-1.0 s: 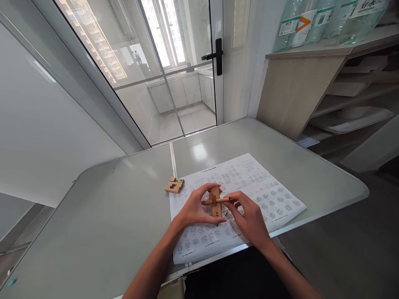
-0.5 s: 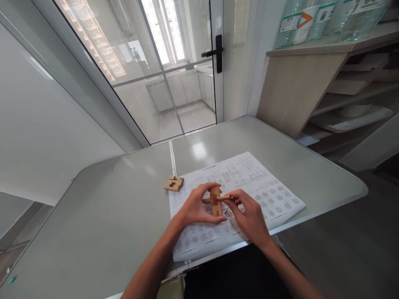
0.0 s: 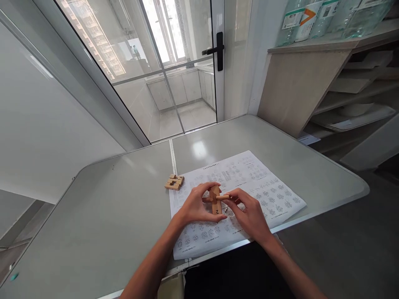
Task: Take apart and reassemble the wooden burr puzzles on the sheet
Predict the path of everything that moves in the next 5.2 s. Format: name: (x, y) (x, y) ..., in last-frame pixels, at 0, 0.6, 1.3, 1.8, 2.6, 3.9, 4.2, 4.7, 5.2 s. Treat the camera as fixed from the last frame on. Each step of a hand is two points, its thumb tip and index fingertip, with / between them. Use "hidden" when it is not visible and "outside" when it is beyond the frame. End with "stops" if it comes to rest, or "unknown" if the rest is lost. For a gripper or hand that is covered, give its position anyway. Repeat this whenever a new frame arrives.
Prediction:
flat wooden slat with oval slot: (219, 198) (220, 196) (224, 201) (225, 201) (227, 197) (217, 196) (227, 188) (231, 189) (220, 196)
flat wooden slat with cross slot: (216, 200) (218, 198) (222, 202) (223, 204) (225, 200) (216, 185) (215, 200) (210, 170) (217, 178)
flat wooden slat with side notch: (213, 197) (215, 196) (220, 201) (221, 201) (219, 203) (214, 190) (212, 191) (214, 179) (220, 184)
left hand: (227, 220)/(221, 186) (230, 218)/(221, 183) (231, 216)/(227, 185) (231, 216)/(227, 186) (234, 219)/(225, 185) (223, 200)/(218, 175) (212, 189)/(224, 193) (207, 178)/(209, 190) (213, 184)/(213, 194)
right hand: (226, 199)/(223, 200) (228, 196)/(225, 193) (227, 206)/(222, 190) (227, 206)/(225, 189) (237, 192)/(217, 196) (227, 201)/(222, 205) (237, 192)/(233, 201) (243, 190)/(239, 193) (232, 192)/(232, 196)

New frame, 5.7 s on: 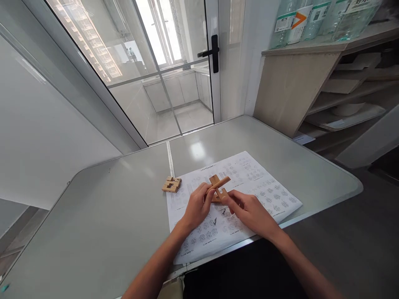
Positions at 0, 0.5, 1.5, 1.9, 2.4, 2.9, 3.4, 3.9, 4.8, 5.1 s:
flat wooden slat with cross slot: (220, 184) (216, 181) (216, 181) (217, 182) (219, 182) (220, 182) (208, 176) (220, 199) stops
flat wooden slat with side notch: (219, 189) (219, 190) (219, 193) (222, 195) (222, 195) (223, 195) (219, 194) (229, 191) (221, 191) (220, 191)
left hand: (213, 190)/(216, 195) (210, 189)/(214, 193) (208, 188)/(212, 193) (209, 189)/(211, 196) (210, 190)/(215, 188) (209, 190)/(213, 188) (203, 184)/(206, 183) (215, 194)/(215, 201) (212, 198)/(206, 207) (211, 198)/(205, 202)
right hand: (225, 195)/(230, 209) (222, 198)/(235, 211) (223, 204)/(230, 216) (224, 205)/(234, 219) (224, 206)/(234, 219) (226, 206)/(236, 219) (222, 208)/(234, 222) (235, 192)/(239, 200) (232, 193)/(230, 193) (227, 198)/(227, 195)

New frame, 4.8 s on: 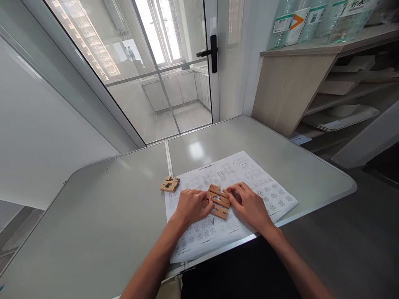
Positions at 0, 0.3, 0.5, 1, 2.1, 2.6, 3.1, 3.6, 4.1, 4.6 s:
flat wooden slat with oval slot: (218, 212) (218, 212) (217, 210) (209, 215) (175, 211) stops
flat wooden slat with cross slot: (219, 200) (217, 200) (217, 200) (211, 206) (176, 201) stops
flat wooden slat with side notch: (218, 191) (217, 190) (215, 190) (212, 200) (171, 195) (175, 191) stops
left hand: (209, 198)/(203, 206) (209, 197)/(203, 202) (206, 195)/(204, 197) (207, 192)/(203, 203) (221, 211)/(214, 222) (219, 211)/(215, 219) (221, 212)/(217, 218) stops
right hand: (230, 193)/(227, 193) (224, 197)/(224, 195) (218, 212)/(220, 193) (208, 218)/(205, 201) (186, 203)/(179, 197) (218, 193)/(213, 191) (231, 197)/(228, 200) stops

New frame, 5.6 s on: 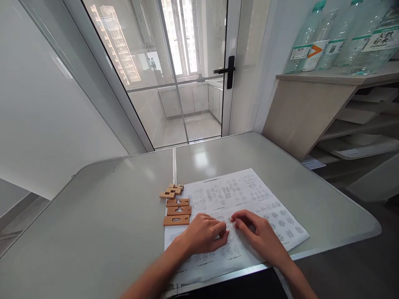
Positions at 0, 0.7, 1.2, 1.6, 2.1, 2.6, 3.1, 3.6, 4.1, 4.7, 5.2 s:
pale notched wooden block: (167, 195) (167, 195) (167, 195) (173, 194) (173, 189) (174, 191) (225, 230) (220, 227) (217, 218) (205, 205) (203, 212)
pale notched wooden block: (173, 190) (173, 190) (173, 190) (175, 191) (175, 186) (176, 188) (229, 226) (227, 225) stops
pale wooden block with thin neck: (176, 187) (176, 187) (176, 187) (177, 187) (177, 185) (178, 185) (233, 224) (230, 219) (232, 219) (236, 214) (210, 203)
left hand: (226, 232)/(218, 237) (226, 232)/(219, 238) (199, 195)/(196, 201) (183, 189)/(168, 179) (182, 188)/(174, 177) (185, 188)/(177, 177) (234, 234)/(237, 207) (237, 244)/(229, 205) (226, 237)/(221, 206) (194, 194)/(217, 204) (199, 195)/(210, 217)
right hand: (236, 219)/(232, 223) (237, 219)/(233, 223) (237, 220)/(233, 224) (237, 220)/(233, 224) (237, 221)/(234, 224) (237, 222)/(233, 224) (239, 220)/(235, 219) (236, 224)/(233, 220) (240, 220)/(238, 216) (241, 219)/(239, 216) (216, 206)/(214, 204)

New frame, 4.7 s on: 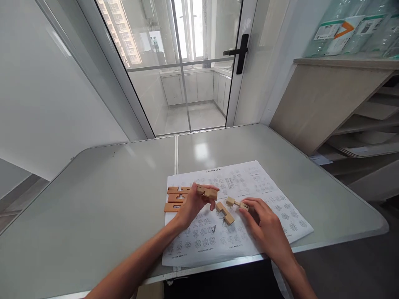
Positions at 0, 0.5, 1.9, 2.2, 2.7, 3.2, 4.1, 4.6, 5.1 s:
pale notched wooden block: (208, 193) (204, 200) (216, 191) (217, 190) (220, 190) (219, 191) (214, 195) (210, 191) (209, 188)
pale wooden block with thin neck: (238, 203) (211, 191) (220, 193) (215, 196) (215, 193) (212, 194) (215, 201) (205, 195) (207, 198)
left hand: (196, 181)/(219, 193) (201, 183)/(211, 205) (219, 199)/(228, 208) (217, 197)/(220, 216) (212, 192)/(214, 209) (218, 197)/(217, 206) (219, 199)/(214, 207) (208, 189)/(212, 190) (205, 185)/(213, 186)
right hand: (243, 209)/(240, 205) (219, 194)/(216, 193) (228, 200)/(227, 192) (224, 204)/(222, 198) (222, 207)/(219, 200) (220, 208)/(218, 201) (225, 206)/(225, 212) (229, 205)/(228, 208) (225, 214)/(225, 218)

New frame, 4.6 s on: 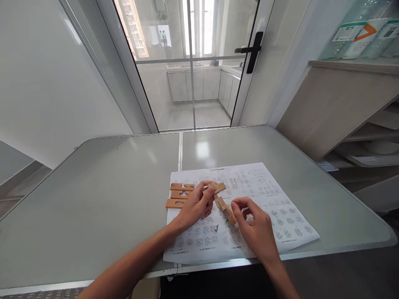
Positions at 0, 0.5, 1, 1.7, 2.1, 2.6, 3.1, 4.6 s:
pale notched wooden block: (217, 189) (215, 186) (219, 199) (225, 209) (227, 210) (229, 213) (230, 213) (228, 219)
pale notched wooden block: (226, 210) (227, 210) (235, 212) (236, 217) (236, 215) (235, 214) (230, 219) (230, 215)
pale wooden block with thin neck: (212, 193) (213, 195) (222, 193) (227, 206) (228, 205) (228, 207) (229, 210) (227, 210)
left hand: (214, 187)/(217, 189) (210, 183)/(218, 185) (217, 190)/(223, 187) (226, 205)/(232, 195) (228, 210)/(233, 196) (234, 237)/(234, 197) (236, 238)/(235, 200) (234, 245)/(236, 207)
right hand: (234, 205)/(232, 207) (229, 214)/(228, 217) (240, 207)/(230, 205) (238, 216)/(228, 210) (238, 210)/(231, 217) (237, 210)/(232, 221) (231, 212)/(224, 216) (237, 216)/(233, 210)

